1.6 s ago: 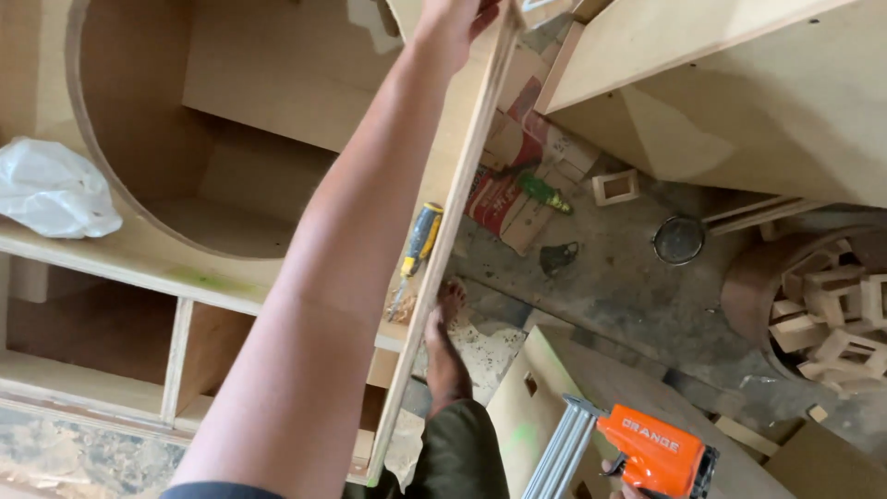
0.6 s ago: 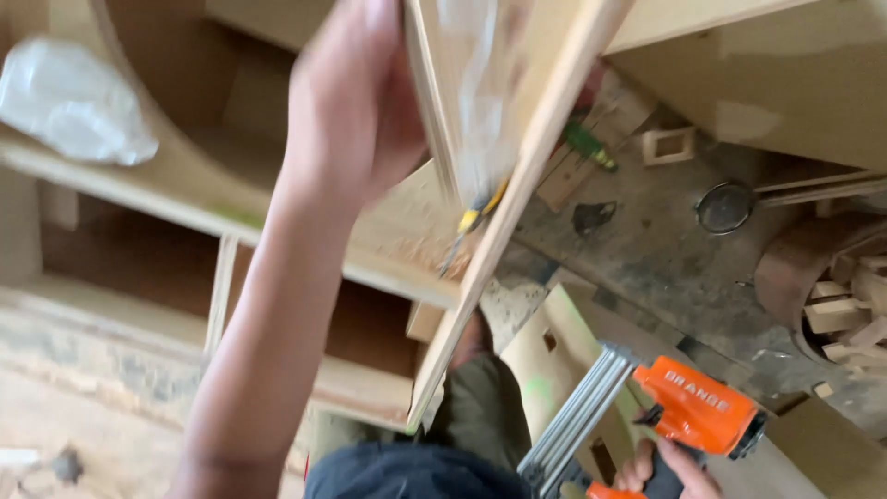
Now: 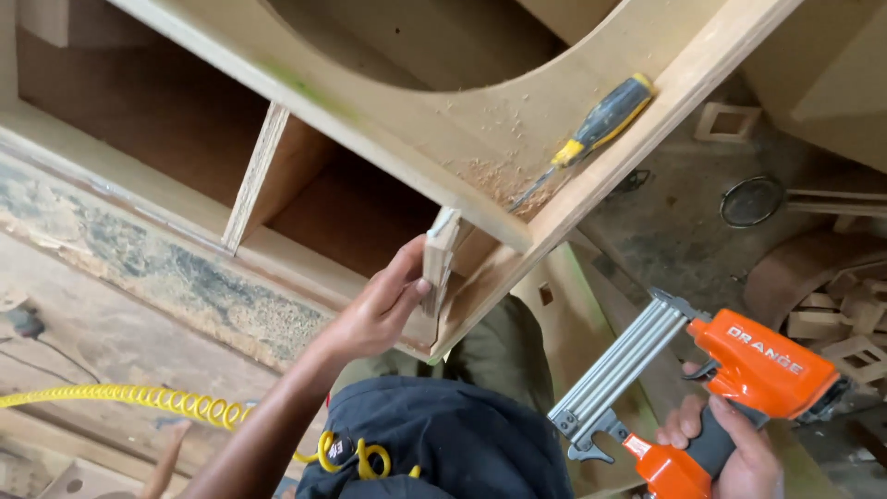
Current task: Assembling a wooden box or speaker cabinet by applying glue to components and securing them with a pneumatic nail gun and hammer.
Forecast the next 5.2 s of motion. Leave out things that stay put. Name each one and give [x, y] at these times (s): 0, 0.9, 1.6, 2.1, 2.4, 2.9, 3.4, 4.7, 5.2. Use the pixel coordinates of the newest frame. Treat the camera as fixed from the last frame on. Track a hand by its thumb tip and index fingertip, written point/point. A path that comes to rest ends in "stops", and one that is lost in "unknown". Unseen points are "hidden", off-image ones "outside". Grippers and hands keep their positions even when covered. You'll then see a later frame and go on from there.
orange pneumatic nail gun: [721, 388] [677, 393] [671, 391] [688, 383] [685, 380] [684, 388] [673, 385] [666, 383] [664, 382]
small plywood panel: [442, 266] [452, 275] [467, 265] [469, 265] [473, 256] [469, 258] [452, 292] [459, 282] [459, 282]
left hand: [426, 281]/[441, 238] [445, 281]/[455, 242] [453, 285]/[458, 244] [454, 273]/[459, 246] [468, 267]/[465, 232] [466, 270]/[462, 218] [465, 270]/[473, 263] [407, 158]/[419, 163] [476, 199]/[411, 167]
right hand: [719, 399]/[695, 373] [675, 402]/[656, 374] [670, 397]/[652, 371] [681, 392]/[664, 366] [679, 389]/[664, 364] [680, 395]/[664, 371] [665, 395]/[650, 365] [661, 391]/[649, 369] [656, 388]/[643, 368]

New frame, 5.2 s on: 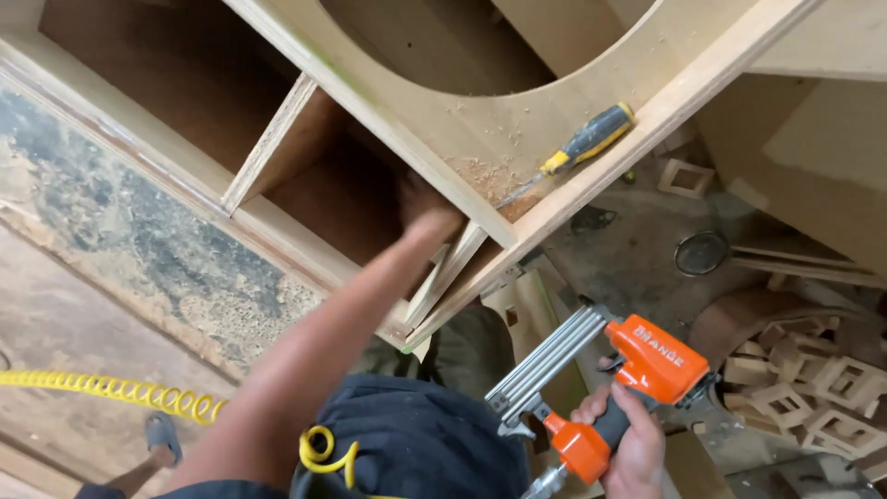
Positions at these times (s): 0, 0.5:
orange pneumatic nail gun: [624, 381] [641, 394]
left hand: [466, 203]/[409, 166] [406, 203]/[395, 188]
right hand: [616, 386]/[606, 368] [640, 395]/[626, 376]

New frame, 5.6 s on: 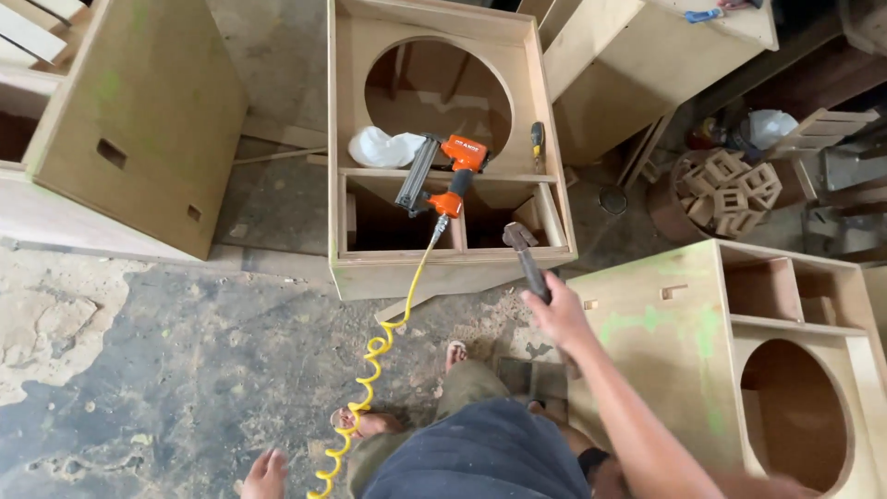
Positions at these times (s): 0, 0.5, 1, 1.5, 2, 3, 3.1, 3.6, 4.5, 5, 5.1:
small plywood panel: [549, 216] [549, 216] [542, 200] [541, 207] [539, 204] [544, 203] [550, 203] stops
claw hammer with dark handle: [535, 277] [567, 196] [529, 170] [517, 162] [527, 149] [521, 155] [543, 152] [528, 154] [552, 141] [549, 119] [551, 117]
left hand: [279, 451]/[276, 455] [537, 275]/[531, 280] [575, 214]/[535, 208] [544, 200]/[540, 203] [553, 203]/[540, 199] [548, 195]/[543, 195] [547, 195]/[543, 194] [548, 191]/[548, 192] [557, 194]/[546, 196] [551, 172]/[544, 195] [554, 164]/[546, 188]
right hand: [522, 296]/[525, 289] [586, 204]/[576, 195] [545, 168]/[524, 167] [530, 160]/[519, 155] [534, 149]/[534, 142] [528, 155]/[536, 145] [544, 154]/[550, 144] [529, 157]/[541, 145] [565, 140]/[555, 139] [565, 116]/[552, 119] [567, 115]/[554, 120]

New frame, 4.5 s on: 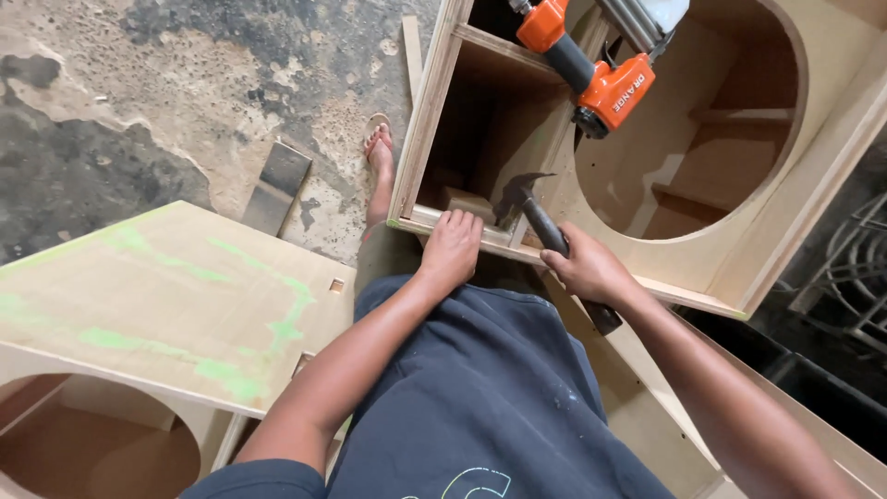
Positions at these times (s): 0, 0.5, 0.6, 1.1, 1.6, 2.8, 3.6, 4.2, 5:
claw hammer with dark handle: [552, 238] [588, 245] [589, 249] [564, 234] [534, 216] [506, 226] [501, 215] [511, 205] [515, 219]
left hand: [470, 245]/[472, 229] [504, 236]/[476, 226] [515, 242]/[483, 232] [516, 244]/[482, 232] [501, 258]/[467, 218] [474, 229]/[464, 218] [489, 256]/[468, 223] [491, 244]/[466, 227] [495, 242]/[467, 230]
right hand: [546, 255]/[553, 247] [584, 268]/[584, 253] [584, 272]/[582, 256] [555, 252]/[564, 241] [529, 221]/[536, 234] [499, 251]/[514, 251] [508, 263]/[505, 246] [511, 243]/[511, 227] [504, 237]/[516, 231]

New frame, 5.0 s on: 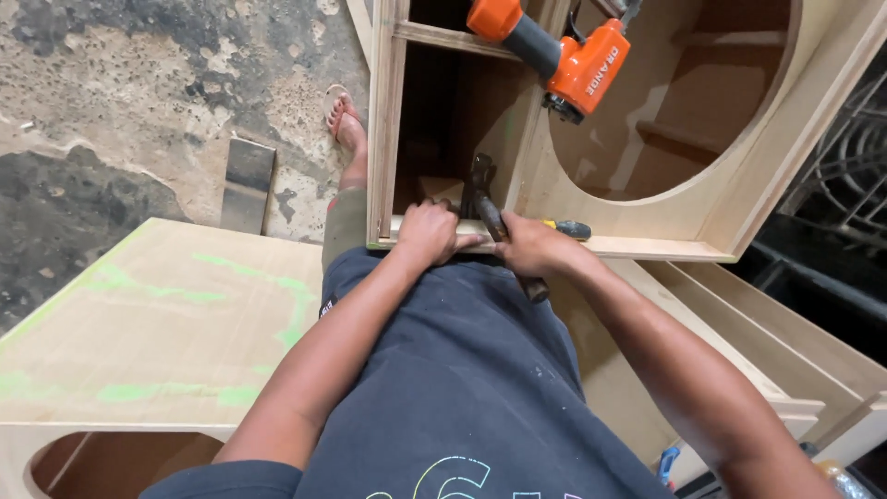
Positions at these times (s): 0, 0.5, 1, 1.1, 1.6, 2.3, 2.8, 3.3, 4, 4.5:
claw hammer with dark handle: [498, 226] [500, 221] [514, 214] [523, 222] [526, 221] [555, 243] [539, 261] stops
left hand: [481, 239]/[451, 226] [458, 231]/[451, 228] [479, 241]/[451, 222] [463, 268]/[454, 224] [447, 253]/[450, 228] [448, 247]/[449, 228] [445, 249]/[450, 223] [444, 243]/[449, 221] [445, 237]/[447, 219] [446, 233]/[449, 216]
right hand: [489, 249]/[501, 235] [498, 229]/[505, 206] [545, 247]/[541, 228] [527, 261]/[536, 222] [528, 246]/[539, 236] [568, 275]/[573, 254] [547, 285]/[554, 274] stops

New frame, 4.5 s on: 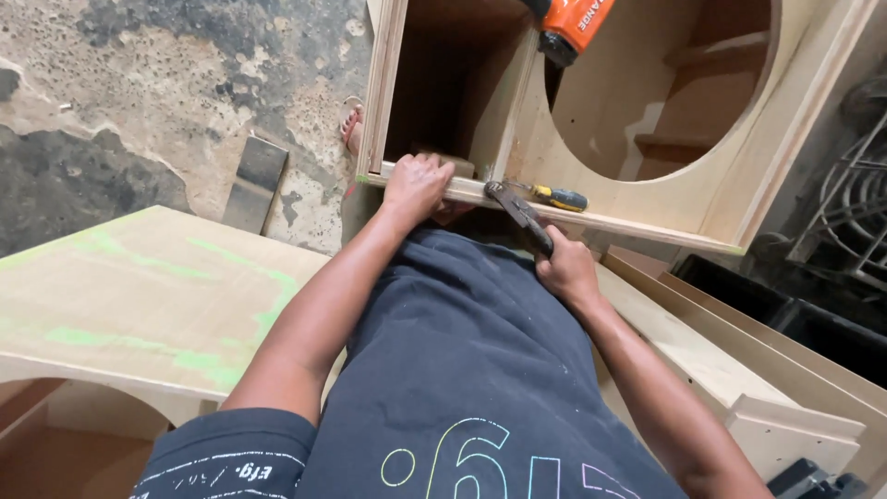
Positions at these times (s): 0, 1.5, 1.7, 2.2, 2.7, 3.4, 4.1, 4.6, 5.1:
claw hammer with dark handle: [529, 225] [460, 200] [445, 203] [448, 203] [456, 208] [465, 212] stops
left hand: [439, 199]/[443, 178] [376, 170]/[363, 146] [375, 175]/[359, 144] stops
right hand: [539, 252]/[545, 244] [474, 228]/[476, 212] [466, 228]/[466, 212] [467, 231]/[468, 212] [475, 233]/[476, 215] [480, 242]/[485, 222] [486, 239]/[491, 224] stops

